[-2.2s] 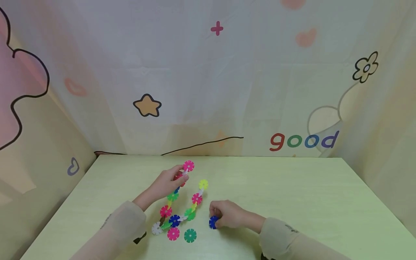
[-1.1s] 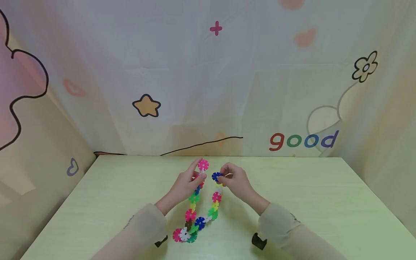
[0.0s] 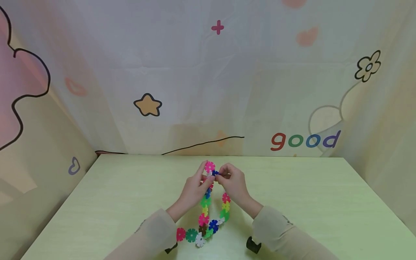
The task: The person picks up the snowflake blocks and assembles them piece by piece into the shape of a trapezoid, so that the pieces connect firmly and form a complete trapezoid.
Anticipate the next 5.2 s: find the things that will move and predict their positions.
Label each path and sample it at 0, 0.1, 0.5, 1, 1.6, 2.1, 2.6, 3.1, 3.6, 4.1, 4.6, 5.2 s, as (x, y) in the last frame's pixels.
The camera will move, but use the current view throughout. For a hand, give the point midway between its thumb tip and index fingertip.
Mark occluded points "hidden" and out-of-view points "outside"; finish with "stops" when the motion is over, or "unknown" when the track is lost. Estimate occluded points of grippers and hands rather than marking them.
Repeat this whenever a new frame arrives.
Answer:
multicolored snowflake block assembly: (206, 203) (206, 203) (209, 204) (209, 203) (214, 205) (212, 201) (200, 194) (198, 193) (198, 194) (198, 194) (199, 196) (207, 204)
blue snowflake block: (216, 173) (216, 173) (216, 173) (217, 172) (214, 172) (205, 173) (191, 168) (189, 167) (189, 168) (189, 168) (194, 169) (204, 173)
dark green snowflake block: (192, 235) (192, 235) (192, 235) (192, 235) (192, 235) (192, 235) (192, 235) (191, 235) (191, 237) (193, 239) (201, 216) (217, 181)
left hand: (213, 165) (213, 165) (214, 166) (215, 166) (215, 167) (206, 167) (193, 163) (191, 162) (191, 163) (191, 163) (196, 164) (205, 167)
right hand: (218, 171) (218, 171) (219, 171) (219, 171) (216, 170) (216, 173) (202, 205) (193, 226) (192, 230) (193, 232) (204, 209) (219, 176)

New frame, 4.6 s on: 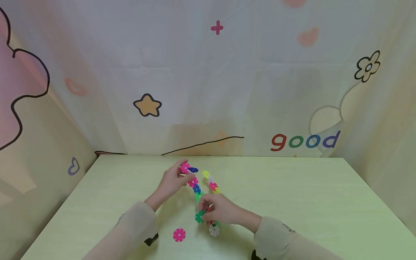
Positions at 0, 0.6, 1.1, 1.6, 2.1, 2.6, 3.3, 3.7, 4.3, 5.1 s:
multicolored snowflake block assembly: (199, 196) (206, 204) (208, 206) (210, 207) (213, 209) (216, 209) (208, 201) (198, 193) stops
blue snowflake block: (194, 170) (203, 174) (207, 174) (208, 176) (209, 178) (209, 178) (199, 173) (188, 171) stops
dark green snowflake block: (201, 217) (217, 182) (218, 178) (217, 180) (217, 182) (218, 179) (206, 173) (193, 170) stops
left hand: (195, 164) (205, 168) (209, 169) (209, 170) (212, 172) (213, 172) (203, 168) (191, 165) stops
right hand: (204, 209) (219, 177) (219, 173) (219, 174) (219, 175) (220, 172) (214, 175) (193, 207) (182, 225) (185, 226)

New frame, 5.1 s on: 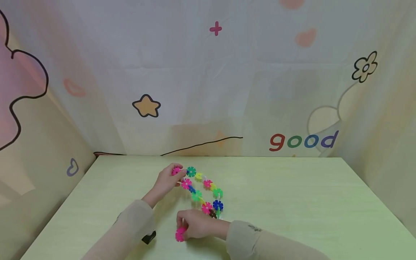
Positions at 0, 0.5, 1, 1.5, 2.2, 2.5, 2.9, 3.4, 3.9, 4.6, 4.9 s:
multicolored snowflake block assembly: (197, 196) (199, 195) (202, 199) (204, 202) (208, 202) (207, 198) (207, 194) (209, 199) stops
blue snowflake block: (186, 172) (188, 172) hidden hidden (203, 173) (205, 170) (206, 170) (207, 175) (208, 177) (205, 176) (202, 178)
dark green snowflake block: (191, 172) (194, 171) (199, 172) (205, 174) (212, 174) (212, 172) (215, 171) (217, 176) (218, 177) (215, 175) (212, 177)
pink snowflake block: (181, 235) (190, 225) (204, 198) (216, 182) (223, 175) (224, 173) (225, 173) (228, 178) (227, 178) (224, 176) (221, 177)
left hand: (189, 167) (191, 165) (196, 165) (202, 167) (208, 167) (210, 165) (211, 164) (214, 171) (216, 176) stops
right hand: (185, 226) (194, 215) (206, 191) (218, 176) (224, 169) (226, 166) (225, 166) (228, 170) (228, 171) (226, 169) (224, 170)

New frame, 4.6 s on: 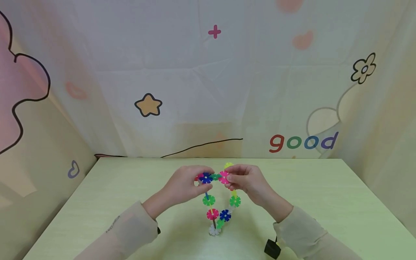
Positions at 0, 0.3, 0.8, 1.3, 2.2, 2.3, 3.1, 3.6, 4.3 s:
blue snowflake block: (205, 178) (202, 179) (199, 181) (199, 182) (195, 179) (195, 179) (196, 183) (193, 179) (193, 178)
dark green snowflake block: (215, 177) (212, 178) (210, 179) (209, 181) (205, 178) (206, 178) (203, 182) (201, 179) (200, 178)
pink snowflake block: (224, 178) (221, 178) (219, 181) (220, 183) (215, 180) (215, 180) (213, 182) (211, 179) (210, 179)

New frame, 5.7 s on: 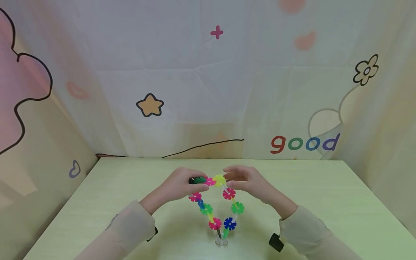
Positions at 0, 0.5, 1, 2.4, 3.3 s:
multicolored snowflake block assembly: (206, 209) (201, 213) (202, 210) (232, 198) (238, 200)
blue snowflake block: (192, 181) (187, 182) hidden (204, 192) (210, 191)
dark green snowflake block: (200, 181) (195, 181) (191, 179) (208, 189) (215, 190)
pink snowflake block: (210, 181) (204, 182) (200, 179) (212, 181) (218, 184)
left hand: (212, 181) (205, 181) (201, 178) (216, 186) (221, 186)
right hand: (225, 175) (230, 199) (230, 196) (248, 178) (253, 184)

